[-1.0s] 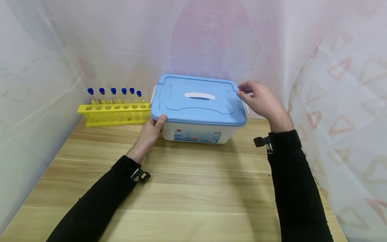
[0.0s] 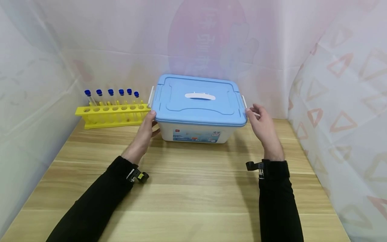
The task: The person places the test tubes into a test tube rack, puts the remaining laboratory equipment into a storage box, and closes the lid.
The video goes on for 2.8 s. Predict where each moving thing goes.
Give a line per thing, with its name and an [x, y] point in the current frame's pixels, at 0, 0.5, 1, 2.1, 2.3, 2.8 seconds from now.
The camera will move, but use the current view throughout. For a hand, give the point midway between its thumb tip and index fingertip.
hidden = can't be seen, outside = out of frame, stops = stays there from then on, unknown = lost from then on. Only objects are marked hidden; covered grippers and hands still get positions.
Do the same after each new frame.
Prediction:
right hand: [245, 106] [236, 111] [236, 108] stops

